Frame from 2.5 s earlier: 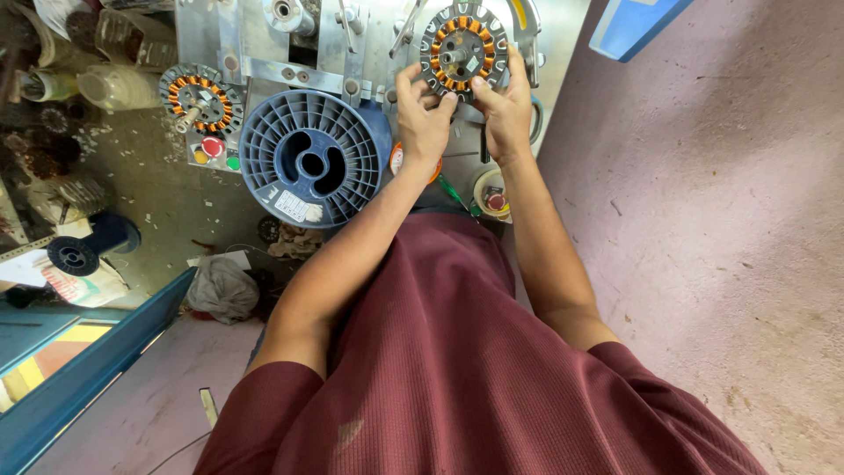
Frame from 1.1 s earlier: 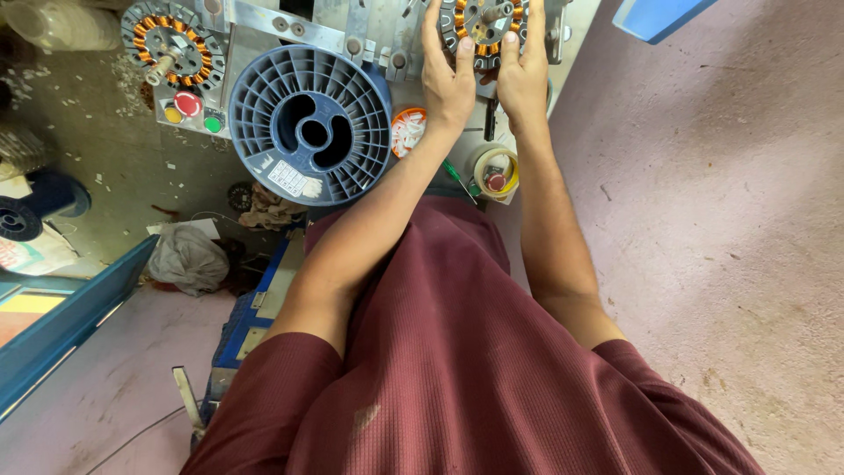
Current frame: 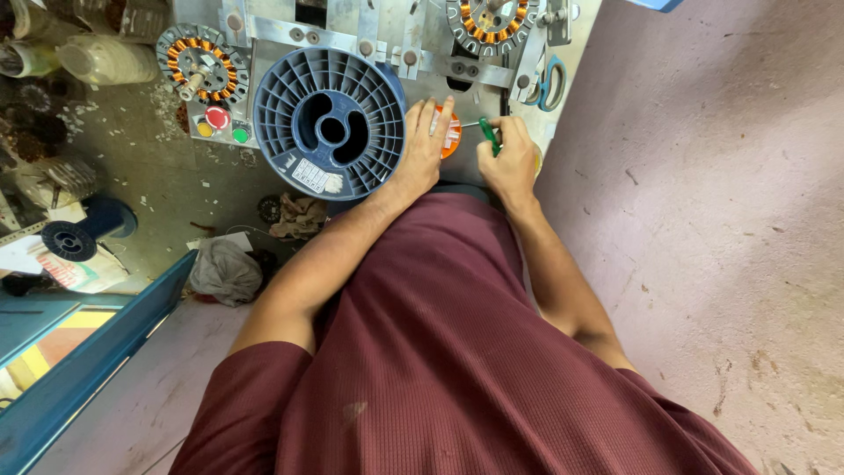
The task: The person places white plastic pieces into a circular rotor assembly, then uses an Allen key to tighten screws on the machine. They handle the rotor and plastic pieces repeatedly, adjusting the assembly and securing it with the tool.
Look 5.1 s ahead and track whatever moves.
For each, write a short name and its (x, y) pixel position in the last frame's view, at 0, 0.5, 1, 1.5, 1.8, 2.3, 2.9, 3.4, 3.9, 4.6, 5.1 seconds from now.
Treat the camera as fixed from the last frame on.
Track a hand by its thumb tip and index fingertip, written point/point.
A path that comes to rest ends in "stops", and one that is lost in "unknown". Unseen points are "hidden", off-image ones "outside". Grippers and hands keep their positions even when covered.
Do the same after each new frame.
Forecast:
large blue plastic spool: (331, 125) (331, 125) (301, 146) (268, 157) (265, 152) (264, 143) (255, 134) (244, 133) (245, 130) (259, 138) (259, 138)
orange dish of white plastic pieces: (443, 132) (454, 173) (289, 179) (252, 165) (244, 159) (234, 149) (231, 145) (223, 151) (220, 146) (245, 150) (245, 150)
green-handled screwdriver: (491, 137) hidden hidden hidden hidden hidden hidden hidden (328, 138) (354, 119) (354, 119)
long silver Allen key: (470, 124) (470, 124) (470, 124) (470, 124) (470, 124) (470, 124) (470, 124) (470, 124) (470, 124) (470, 124) (447, 126)
blue-handled scissors: (549, 83) (549, 83) (549, 83) (549, 83) (549, 83) (549, 83) (549, 83) (549, 83) (549, 83) (549, 83) (538, 39)
left hand: (431, 152)/(451, 97) (444, 188)/(451, 129) (311, 213)/(237, 138) (268, 203)/(195, 121) (255, 199)/(183, 116) (241, 194)/(163, 109) (241, 183)/(176, 100) (245, 183)/(173, 104) (243, 184)/(160, 100) (415, 166)/(417, 128) (430, 144)/(430, 138)
right hand: (490, 143)/(493, 125) (465, 138)/(473, 127) (350, 187)/(343, 138) (295, 189)/(287, 136) (290, 179)/(290, 130) (299, 173)/(298, 134) (297, 164)/(291, 142) (289, 156)/(281, 101) (331, 147)/(309, 112) (469, 130)/(478, 126) (532, 69)/(547, 57)

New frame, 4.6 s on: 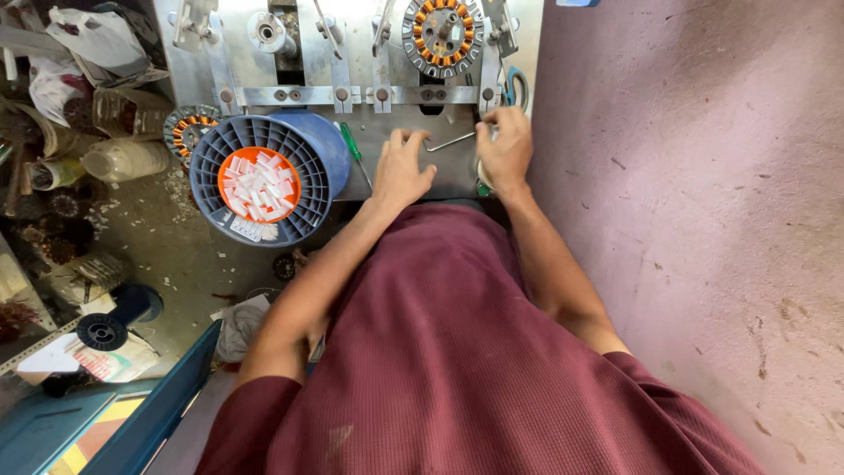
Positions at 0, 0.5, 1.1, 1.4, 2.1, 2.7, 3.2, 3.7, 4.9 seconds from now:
long silver Allen key: (451, 141) (455, 136) (429, 140) (429, 142) hidden hidden hidden hidden hidden
blue-handled scissors: (516, 86) (521, 38) hidden hidden hidden hidden hidden hidden hidden
black-handled T wrench: (478, 121) (478, 121) (491, 118) (502, 108) (528, 51) hidden hidden hidden hidden
left hand: (434, 169)/(430, 133) (441, 150)/(441, 144) (416, 135)/(416, 125) (438, 140)/(424, 129) (393, 141)/(390, 122) (433, 59)/(422, 27) (432, 48)/(416, 8) (434, 43)/(423, 29) (448, 46)/(445, 62)
right hand: (476, 126)/(484, 119) (519, 61)/(530, 47) (495, 132)/(513, 127) (508, 120)/(518, 122) (532, 73)/(541, 72) (448, 40)/(439, 22) (445, 46)/(445, 43) (465, 52)/(466, 48) (450, 45)/(450, 44)

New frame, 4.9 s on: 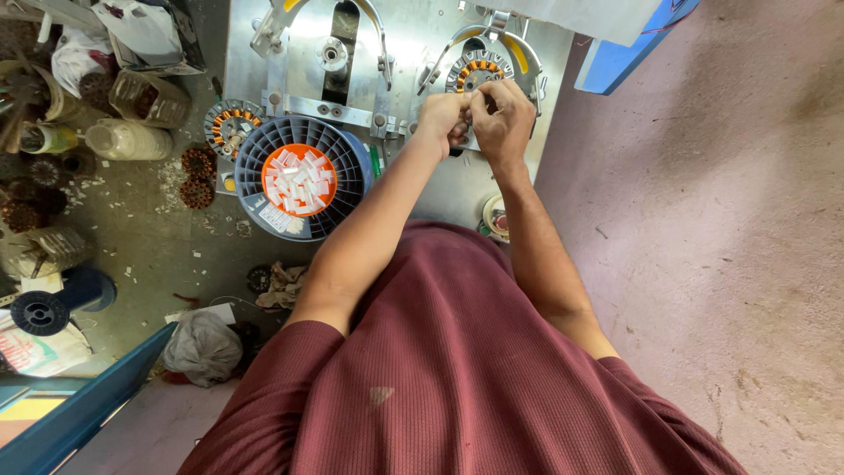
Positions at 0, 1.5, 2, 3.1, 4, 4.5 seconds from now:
left hand: (474, 94)/(468, 106) (473, 57)/(471, 72) (472, 58)/(471, 67) (467, 97)/(439, 46) (481, 117)/(430, 52) (438, 131)/(428, 100)
right hand: (479, 91)/(479, 90) (456, 54)/(482, 45) (470, 59)/(486, 60) (463, 84)/(472, 86) (473, 64)/(480, 65) (421, 169)/(422, 161)

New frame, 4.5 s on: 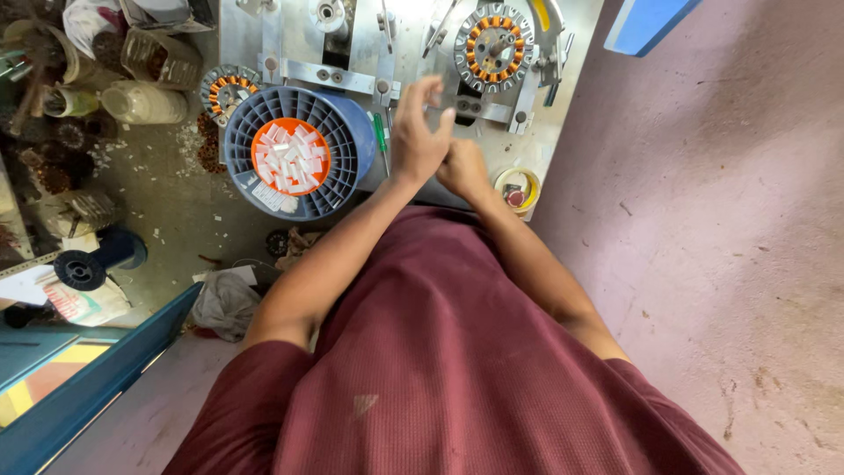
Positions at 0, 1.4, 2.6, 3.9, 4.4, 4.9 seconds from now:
long silver Allen key: hidden (466, 179) (491, 132) (515, 105) (526, 116) (518, 113)
left hand: (447, 114)/(435, 79) (464, 157)/(463, 156) (485, 94)/(484, 81) (487, 84)/(478, 67) (487, 87)/(468, 70) (481, 87)/(463, 73)
right hand: (430, 153)/(431, 145) (484, 185)/(486, 186) (501, 125)/(490, 137) (524, 108)/(527, 130) (543, 129)/(539, 149) (531, 126)/(529, 146)

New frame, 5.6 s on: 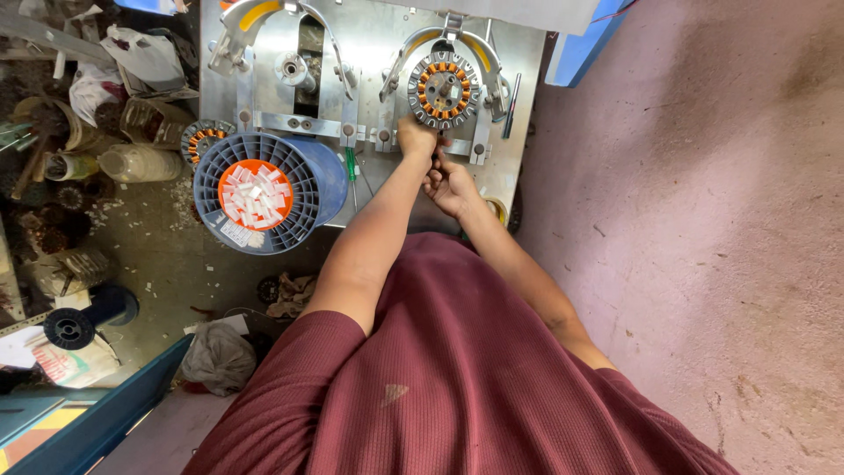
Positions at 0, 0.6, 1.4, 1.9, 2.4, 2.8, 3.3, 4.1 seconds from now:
long silver Allen key: (439, 152) (444, 151) (444, 148) (450, 146) (470, 143) (465, 150) (450, 136) hidden
right hand: (443, 149)/(439, 164) (453, 146)/(446, 163) (455, 146)/(448, 162) (453, 146)/(458, 157) (473, 159)/(478, 167) (473, 147)/(473, 162) (466, 113)/(461, 116) (477, 84)/(476, 106)

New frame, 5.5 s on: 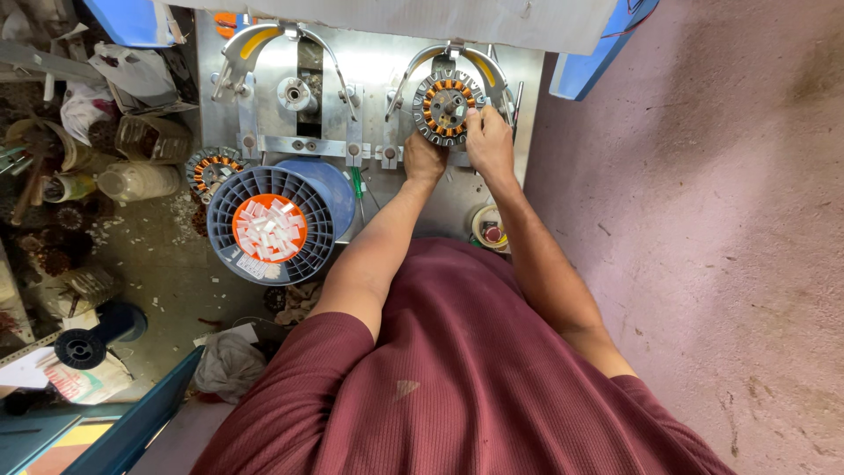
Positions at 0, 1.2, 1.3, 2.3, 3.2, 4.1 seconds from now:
copper-wound rotor with slotted metal ring: (448, 107) (449, 111) (449, 108) (454, 108) (454, 108) (469, 106)
long silver Allen key: hidden hidden hidden (478, 165) (482, 159) (498, 154)
left hand: (444, 137)/(438, 127) (445, 138)/(439, 129) (440, 136)/(428, 123) (457, 142)/(453, 132) (455, 137)/(451, 130) (492, 140)/(459, 72)
right hand: (472, 108)/(478, 128) (472, 108)/(480, 123) (477, 138)/(486, 146) (486, 179)/(488, 172) (478, 177)/(482, 169) (494, 166)/(500, 152)

